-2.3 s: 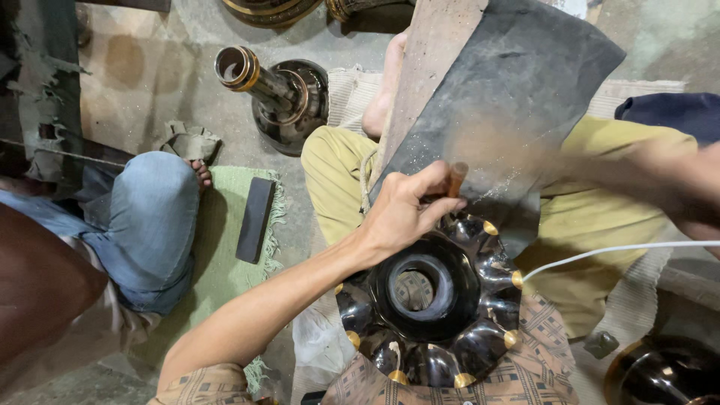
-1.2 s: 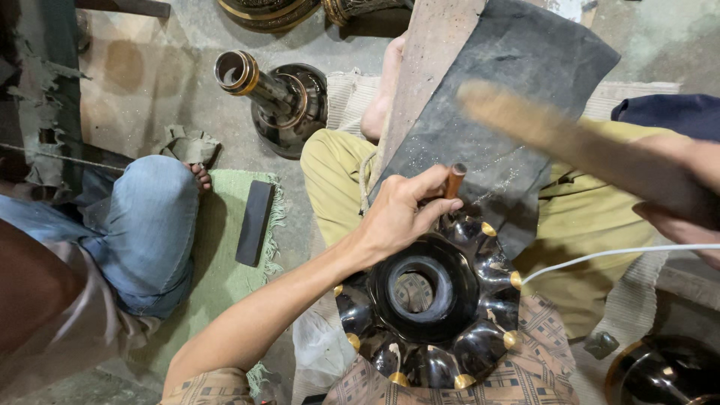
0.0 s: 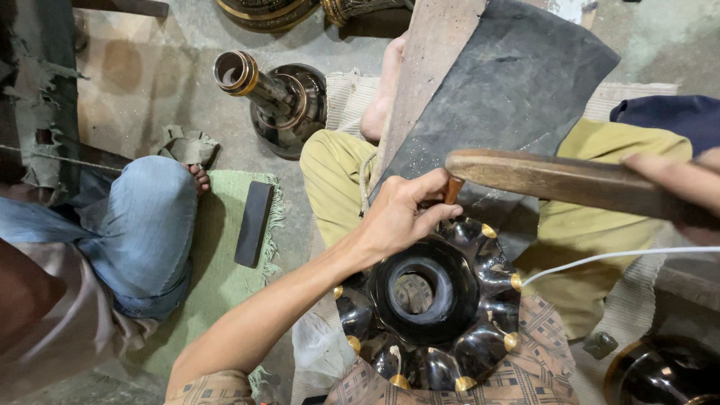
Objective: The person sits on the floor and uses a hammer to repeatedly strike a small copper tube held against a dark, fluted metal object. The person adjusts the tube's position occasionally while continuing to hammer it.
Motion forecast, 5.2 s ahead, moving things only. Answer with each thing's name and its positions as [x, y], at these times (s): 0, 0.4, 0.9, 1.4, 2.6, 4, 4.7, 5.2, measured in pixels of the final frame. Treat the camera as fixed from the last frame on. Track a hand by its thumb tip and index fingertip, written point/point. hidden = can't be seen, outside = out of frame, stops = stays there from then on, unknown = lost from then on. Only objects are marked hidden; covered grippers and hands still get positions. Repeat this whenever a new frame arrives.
flat wooden mallet stick: [585, 186] [595, 138] [580, 184] [579, 188] [618, 215] [587, 197] [618, 169] [612, 193]
small copper-coloured tube chisel: [452, 191] [451, 191] [451, 195] [452, 193] [386, 173] [454, 176] [468, 182] [472, 186]
left hand: [459, 210]/[445, 196] [458, 211]/[449, 191] [459, 213]/[456, 191] [457, 213]/[452, 192] [403, 192]/[395, 183] [458, 202]/[464, 172] [469, 209]/[472, 183] [471, 209]/[476, 182]
right hand: [644, 204]/[636, 157] [649, 208]/[638, 160] [666, 209]/[640, 162] [640, 218]/[624, 176] [599, 262]/[596, 230] [592, 256]/[615, 234] [656, 213]/[662, 171] [685, 235]/[670, 181]

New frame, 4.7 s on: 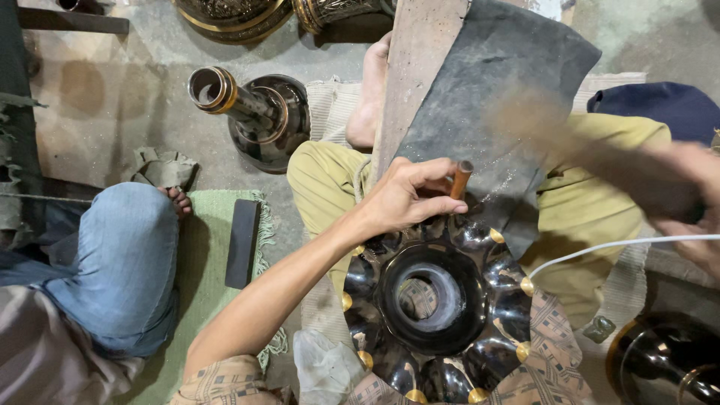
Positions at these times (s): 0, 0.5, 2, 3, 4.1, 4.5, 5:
flat wooden mallet stick: [600, 158] [595, 180] [593, 204] [612, 209] [689, 179] [623, 201] [673, 208]
small copper-coloured tube chisel: [460, 182] [465, 187] [466, 202] [469, 205] [468, 187] [481, 192] [478, 201]
left hand: [464, 210]/[465, 183] [465, 209]/[468, 182] [468, 222]/[458, 203] [465, 230]/[463, 208] [465, 208]/[479, 168] [469, 216]/[493, 178] [463, 223]/[489, 187]
right hand: [639, 197]/[641, 157] [666, 216]/[648, 166] [663, 221]/[644, 197] [661, 248]/[648, 210] [658, 250]/[646, 213] stops

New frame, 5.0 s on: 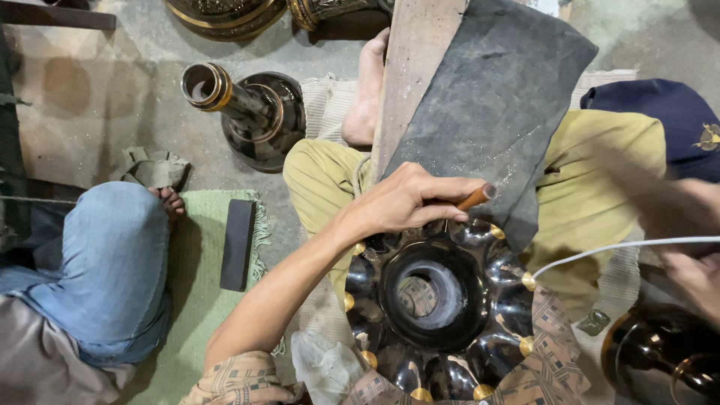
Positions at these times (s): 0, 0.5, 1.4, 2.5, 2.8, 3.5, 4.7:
flat wooden mallet stick: [664, 202] [702, 175] [671, 192] [602, 210] [630, 206] [606, 210] [586, 217]
left hand: [462, 220]/[486, 183] [462, 213]/[480, 174] [463, 214]/[481, 176] [464, 221]/[486, 189] [464, 220]/[483, 187] [462, 221]/[481, 188] [463, 229]/[480, 199]
right hand: [652, 243]/[636, 208] [651, 237]/[633, 204] [655, 247]/[637, 206] [653, 242]/[642, 196] [653, 257]/[642, 214] [644, 254]/[633, 204] [645, 250]/[644, 219]

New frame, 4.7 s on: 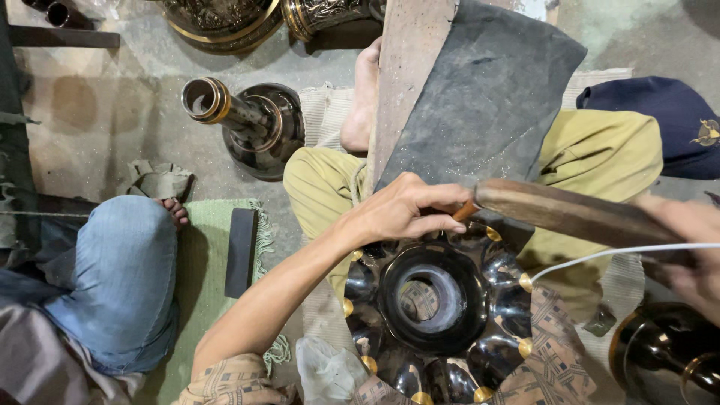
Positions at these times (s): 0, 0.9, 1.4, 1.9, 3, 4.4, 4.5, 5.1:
flat wooden mallet stick: [587, 216] [596, 202] [546, 185] [582, 122] [549, 160] [548, 154] [557, 116] [555, 153]
small copper-coloured tube chisel: [466, 209] [451, 179] [436, 173] [438, 173] [438, 191] stops
left hand: [462, 231]/[478, 201] [462, 196]/[464, 169] [447, 193]/[438, 155] [445, 195]/[440, 156] [445, 198]/[443, 174] [448, 204]/[440, 184] stops
right hand: [649, 248]/[647, 216] [632, 242]/[620, 199] [584, 220]/[574, 169] [614, 171]/[605, 122] [610, 159]/[577, 132] [632, 162]/[583, 128] [627, 163]/[582, 131] [616, 159]/[588, 119]

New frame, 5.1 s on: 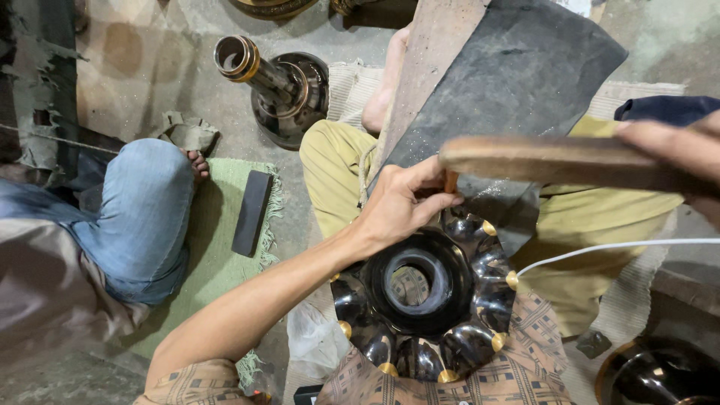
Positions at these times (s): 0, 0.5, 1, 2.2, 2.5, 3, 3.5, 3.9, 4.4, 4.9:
flat wooden mallet stick: [579, 164] [578, 172] [577, 172] [572, 179] [574, 181] [579, 190] [582, 199] [578, 210] [590, 267] [607, 269]
small copper-coloured tube chisel: [450, 182] [449, 186] [454, 184] [456, 187] [457, 188] [459, 191] [459, 194] [460, 200] [376, 201] [361, 235]
left hand: [457, 198]/[448, 179] [458, 202]/[455, 174] [460, 200]/[452, 181] [462, 206]/[457, 184] [460, 207]/[454, 186] [461, 208]/[461, 187] [461, 212]/[461, 192] [459, 217]/[455, 200] [393, 222]/[390, 205] [380, 249]/[375, 242]
right hand: [645, 179]/[622, 133] [680, 194]/[627, 147] [642, 182]/[633, 128] [653, 197]/[622, 148] [649, 206]/[619, 155] [651, 216]/[622, 166] [651, 236]/[622, 174] [650, 238]/[628, 179] [546, 305]/[555, 267] [553, 299]/[569, 269]

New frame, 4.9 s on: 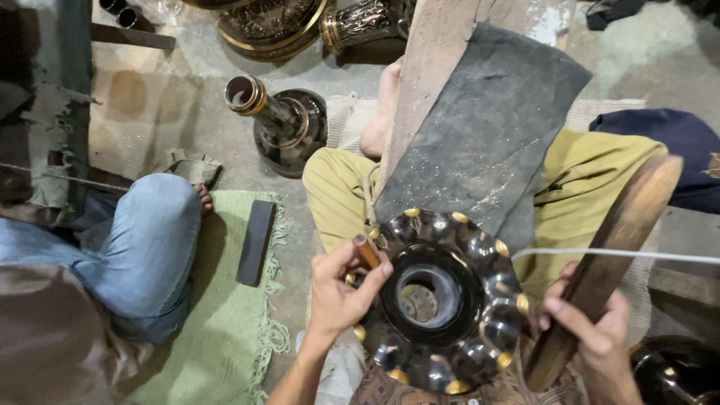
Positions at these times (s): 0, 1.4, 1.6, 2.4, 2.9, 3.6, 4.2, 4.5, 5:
flat wooden mallet stick: [602, 270] [605, 253] [616, 262] [568, 173] [593, 161] [615, 152] [590, 204] [601, 202] [607, 208]
small copper-coloured tube chisel: [367, 253] [444, 177] [439, 181] [450, 183] [454, 185] [457, 189] [456, 203] stops
left hand: [386, 265]/[381, 259] [451, 204]/[454, 182] [448, 207]/[448, 182] [452, 207]/[457, 177] [457, 211]/[458, 186] [458, 214]/[463, 187] [459, 222]/[458, 204] [455, 227]/[453, 210] [458, 230]/[458, 210]
right hand: [555, 304]/[567, 273] [560, 284]/[577, 264] [561, 292]/[572, 280] [630, 195]/[633, 171] [644, 200]/[637, 164] [650, 202]/[652, 180] [671, 227]/[653, 189] [668, 237]/[653, 201] [665, 243]/[656, 210]

